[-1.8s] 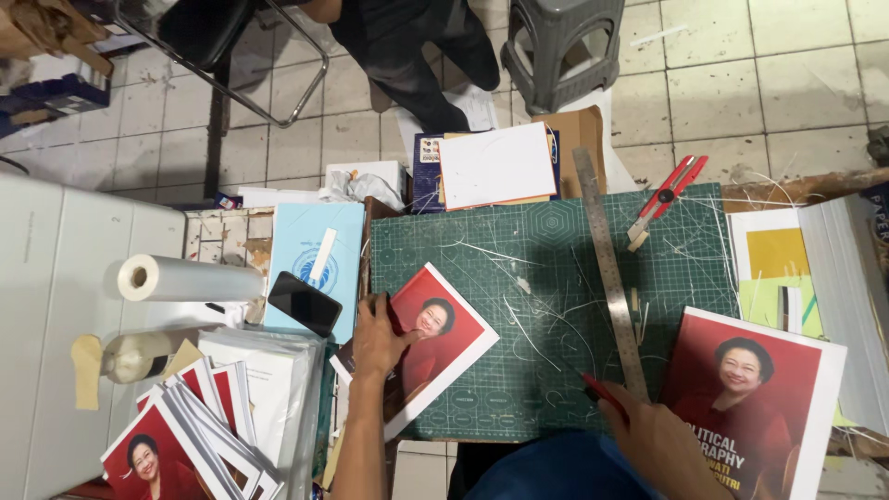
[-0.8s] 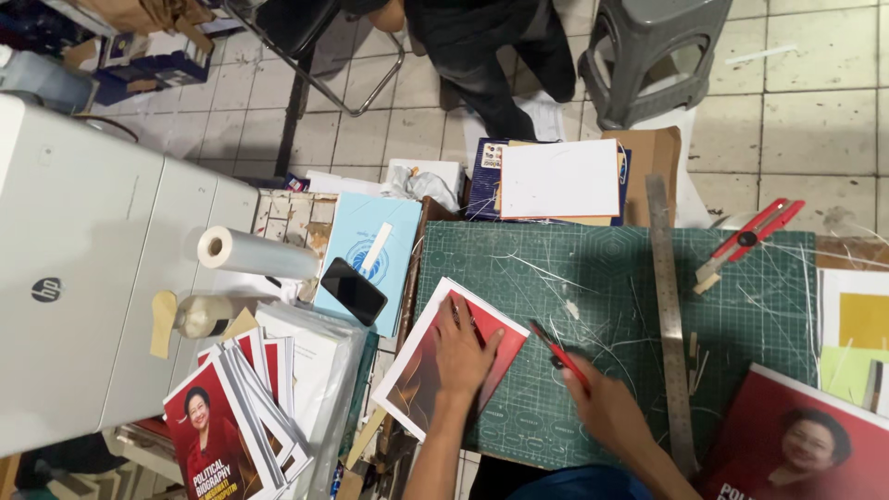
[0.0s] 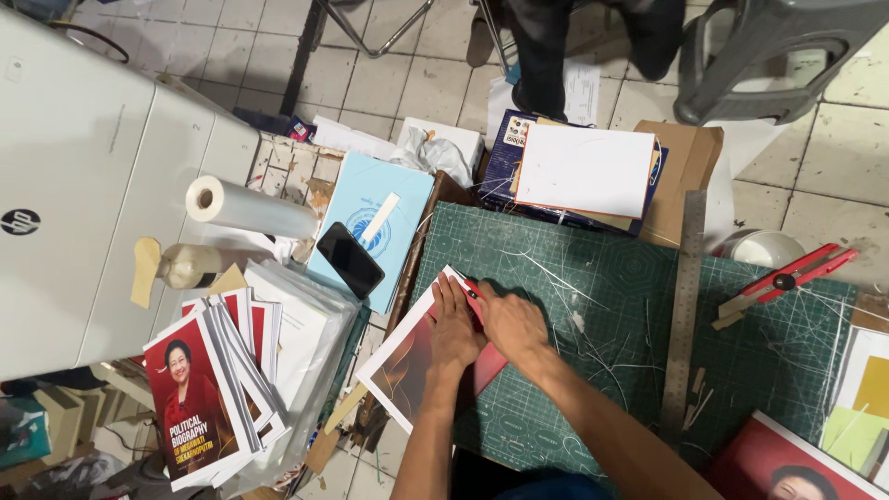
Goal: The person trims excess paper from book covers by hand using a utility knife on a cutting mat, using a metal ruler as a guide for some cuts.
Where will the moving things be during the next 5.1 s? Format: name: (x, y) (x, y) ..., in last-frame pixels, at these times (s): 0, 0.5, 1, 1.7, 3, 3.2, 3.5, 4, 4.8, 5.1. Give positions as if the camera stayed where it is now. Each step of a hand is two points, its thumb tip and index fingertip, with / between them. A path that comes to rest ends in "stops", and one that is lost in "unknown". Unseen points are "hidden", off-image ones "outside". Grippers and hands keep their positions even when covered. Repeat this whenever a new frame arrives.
red portrait-cover booklet: (433, 353) (436, 348) (437, 349) (431, 351) (432, 348) (433, 347) (433, 345) (432, 349) (303, 466) outside
red utility knife: (475, 300) (508, 318) (596, 406) (472, 281) (540, 324) (533, 325) (527, 324) (627, 419) (618, 379) (688, 378)
left hand: (490, 326)/(448, 276) (504, 334)/(448, 276) (505, 331)/(447, 276) (499, 334)/(451, 275) (505, 327)/(455, 273) (507, 328)/(459, 273) (507, 327)/(458, 272) (505, 331)/(453, 273) (392, 370)/(393, 360) (377, 425)/(401, 418)
right hand: (482, 300)/(486, 290) (514, 328)/(521, 322) (607, 421)/(616, 407) (477, 288)/(486, 280) (549, 338)/(554, 323) (539, 338)/(547, 325) (535, 337)/(542, 325) (631, 431)/(645, 426) (629, 387)/(616, 395) (677, 390)/(677, 370)

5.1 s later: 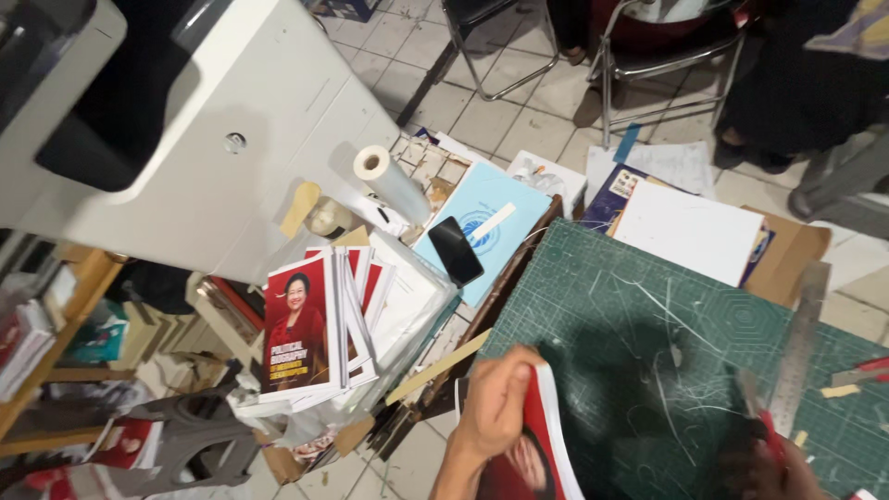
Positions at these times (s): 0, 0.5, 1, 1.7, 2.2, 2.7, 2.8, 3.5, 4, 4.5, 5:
red portrait-cover booklet: (521, 444) (521, 468) (520, 473) (269, 334) hidden hidden hidden (261, 337) stops
red portrait-cover booklet: outside outside outside outside outside outside outside (548, 375) (517, 333) (520, 328) (528, 330)
red utility knife: (768, 431) (641, 429) (656, 334) (697, 437) outside (822, 483) outside (683, 365) (617, 324) (625, 310) (647, 270)
left hand: (519, 362)/(533, 366) (543, 385)/(556, 398) (540, 394)/(563, 408) (326, 302)/(329, 310) unknown
right hand: (755, 440)/(755, 422) (630, 447)/(650, 405) (642, 340)/(654, 359) (713, 412)/(687, 434) outside outside outside (630, 367)/(644, 374) (579, 338)/(582, 330) (597, 307)/(588, 308) (638, 272)/(648, 265)

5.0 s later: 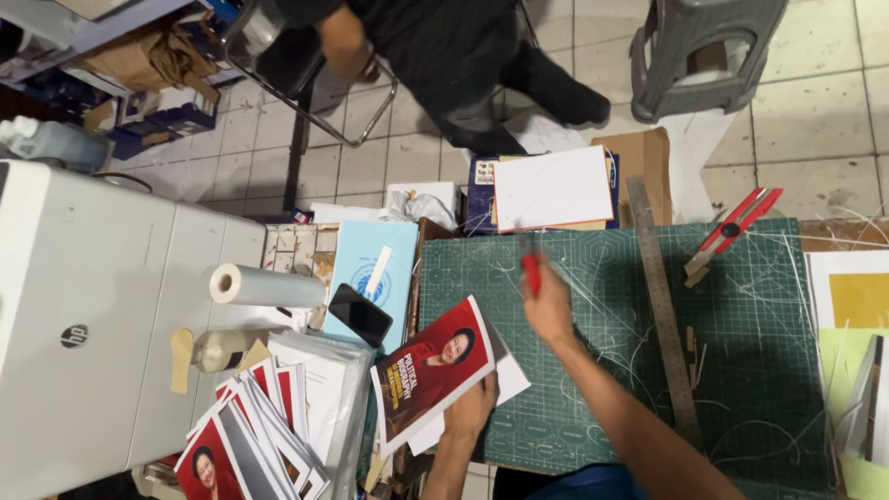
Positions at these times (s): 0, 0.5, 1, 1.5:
red utility knife: (531, 271) (509, 320) stops
left hand: (491, 363)/(484, 356) (508, 368)/(483, 324) (504, 361)/(493, 327) (504, 362)/(493, 333)
right hand: (523, 276)/(532, 265) (514, 333)/(521, 339) (508, 332)/(518, 334) (506, 339)/(518, 338)

